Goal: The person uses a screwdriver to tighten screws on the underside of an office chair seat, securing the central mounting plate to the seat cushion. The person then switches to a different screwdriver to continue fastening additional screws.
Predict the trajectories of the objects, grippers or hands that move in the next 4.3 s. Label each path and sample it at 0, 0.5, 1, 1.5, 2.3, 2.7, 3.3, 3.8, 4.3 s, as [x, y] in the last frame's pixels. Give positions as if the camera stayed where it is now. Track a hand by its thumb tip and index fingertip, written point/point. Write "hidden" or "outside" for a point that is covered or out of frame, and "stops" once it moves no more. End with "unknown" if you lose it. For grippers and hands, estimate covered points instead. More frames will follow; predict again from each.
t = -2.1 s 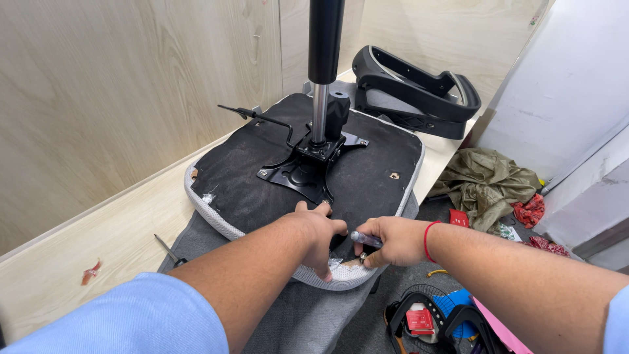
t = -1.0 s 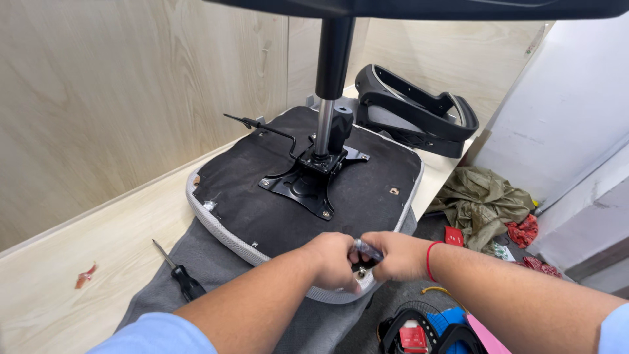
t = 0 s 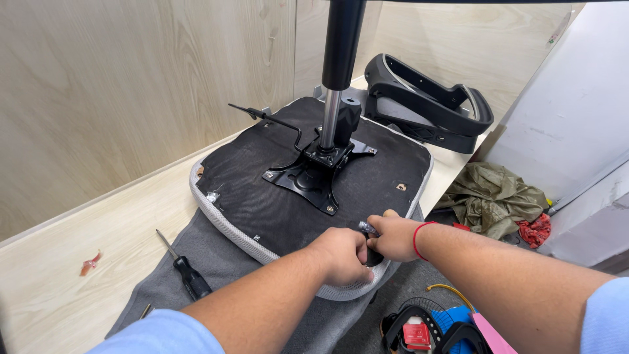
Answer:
left hand: [365, 279]/[357, 264] [361, 279]/[370, 266] [358, 280]/[357, 262] [364, 276]/[360, 270] [364, 281]/[364, 269] [365, 282]/[363, 269] [369, 276]/[359, 269] [362, 278]/[367, 266] [359, 277]/[372, 272]

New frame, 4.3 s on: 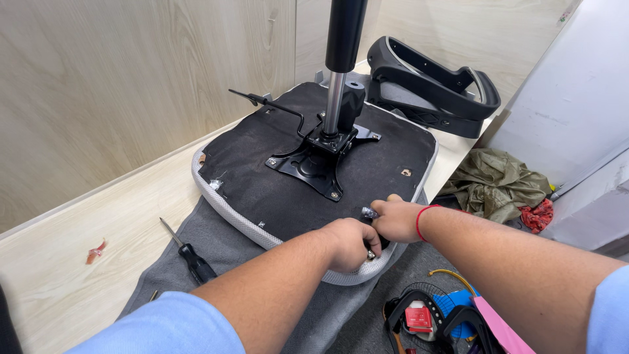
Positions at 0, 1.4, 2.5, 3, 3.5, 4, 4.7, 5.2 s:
clear purple-handled screwdriver: [370, 213] [378, 219] [386, 226] [390, 226] stops
small metal screw: [371, 255] [367, 251] [374, 260] [379, 261] [378, 258] [379, 258] [378, 257] [383, 261]
left hand: [365, 261]/[378, 255] [365, 258]/[367, 250] [367, 265]/[366, 254] [361, 274]/[363, 238] [365, 275]/[365, 238] [346, 281]/[365, 239] [345, 279]/[363, 239] unknown
right hand: [376, 224]/[374, 214] [371, 224]/[376, 192] [391, 207]/[391, 202] [394, 212]/[400, 209] [386, 208]/[405, 206] [390, 213]/[407, 208] [387, 213]/[402, 210] [392, 213]/[397, 206]

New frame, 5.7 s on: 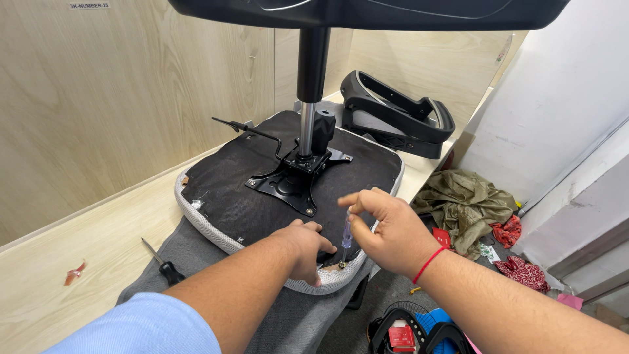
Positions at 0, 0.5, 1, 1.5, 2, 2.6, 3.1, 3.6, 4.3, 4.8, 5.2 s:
left hand: [315, 290]/[335, 251] [316, 290]/[335, 252] [315, 290]/[335, 251] [317, 290]/[335, 251] [347, 272]/[336, 269] [333, 270]/[336, 256] [326, 253]/[336, 252] [321, 261]/[337, 256] [330, 255]/[339, 256] stops
right hand: [348, 218]/[356, 217] [346, 224]/[361, 224] [343, 223]/[365, 221] [347, 222]/[352, 216] [358, 218]/[360, 215] [346, 227]/[369, 225] [352, 228]/[357, 223] [348, 230]/[365, 227] [353, 229]/[363, 228] [351, 228]/[371, 228] [350, 225]/[371, 224]

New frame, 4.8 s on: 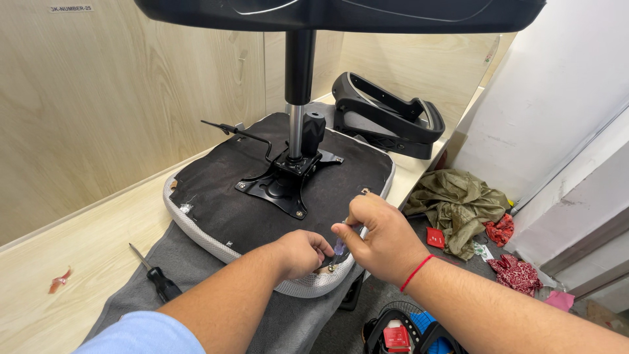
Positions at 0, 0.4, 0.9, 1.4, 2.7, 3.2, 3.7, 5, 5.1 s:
clear purple-handled screwdriver: [339, 245] [340, 244] [335, 245] [336, 247] [335, 233] [330, 239] [334, 237] [340, 236] [342, 236]
left hand: [316, 261]/[331, 258] [319, 261]/[331, 258] [318, 268]/[330, 259] [330, 273]/[334, 264] [341, 254]/[336, 244] [340, 250]/[336, 237] [339, 245]/[339, 233] [343, 249]/[345, 230] [344, 249]/[347, 224]
right hand: [340, 230]/[359, 230] [338, 227]/[359, 226] [330, 228]/[349, 227] [326, 231]/[337, 239] [333, 235]/[344, 228] [329, 233]/[336, 228] [336, 232]/[341, 226] [345, 231]/[348, 226] [344, 231]/[351, 227]

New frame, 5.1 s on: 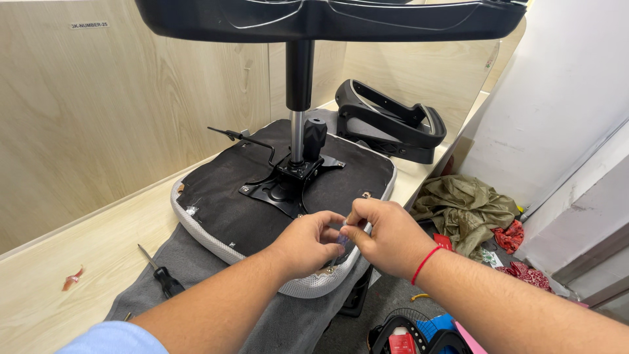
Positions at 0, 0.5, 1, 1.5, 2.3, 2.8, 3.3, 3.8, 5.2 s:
clear purple-handled screwdriver: [343, 239] [337, 239] [331, 238] [330, 240] [342, 234] [338, 237] [336, 239] [325, 240] [263, 254]
left hand: [345, 252]/[348, 227] [342, 250]/[339, 230] [338, 254]/[328, 236] [338, 250]/[328, 229] [348, 251]/[342, 228] [347, 251]/[337, 230] [344, 248]/[338, 230] [329, 245]/[332, 233] [118, 329]/[119, 322]
right hand: [344, 233]/[352, 229] [342, 234]/[340, 226] [334, 238]/[335, 227] [325, 235]/[326, 230] [349, 227]/[352, 224] [345, 230]/[344, 225] [333, 227]/[342, 222] [329, 229]/[336, 228] [268, 226]/[277, 229]

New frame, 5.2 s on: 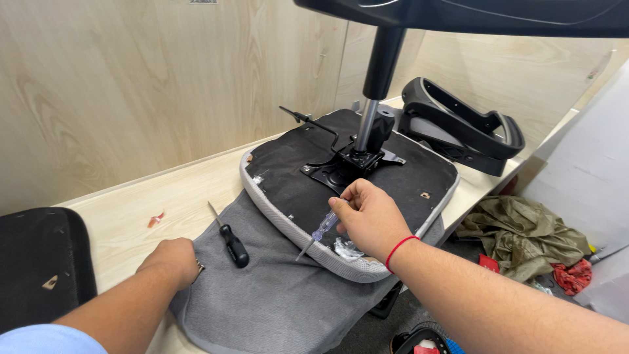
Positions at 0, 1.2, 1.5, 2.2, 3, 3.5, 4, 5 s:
clear purple-handled screwdriver: [323, 227] [389, 246] [414, 243] [475, 220] [479, 211] [486, 219] [470, 206] [441, 184]
small metal screw: [200, 265] [367, 196] [385, 192] [444, 177] [439, 167] [434, 179] [425, 195] [406, 188]
black five-legged wheeled chair base: [398, 4] [398, 4] [398, 4] [398, 4] outside outside [390, 2] [390, 2]
left hand: [185, 267]/[186, 261] [366, 199]/[359, 198] [389, 199]/[380, 200] [391, 88]/[350, 64] [476, 17]/[485, 33] [479, 15]/[481, 26] [444, 112]/[428, 109] [409, 192]/[403, 197]
right hand: [332, 202]/[339, 207] [366, 201]/[359, 200] [390, 185]/[383, 194] [450, 175]/[446, 181] [445, 164]/[440, 168] [440, 177]/[435, 178] [430, 194]/[424, 195] [443, 171]/[436, 158]

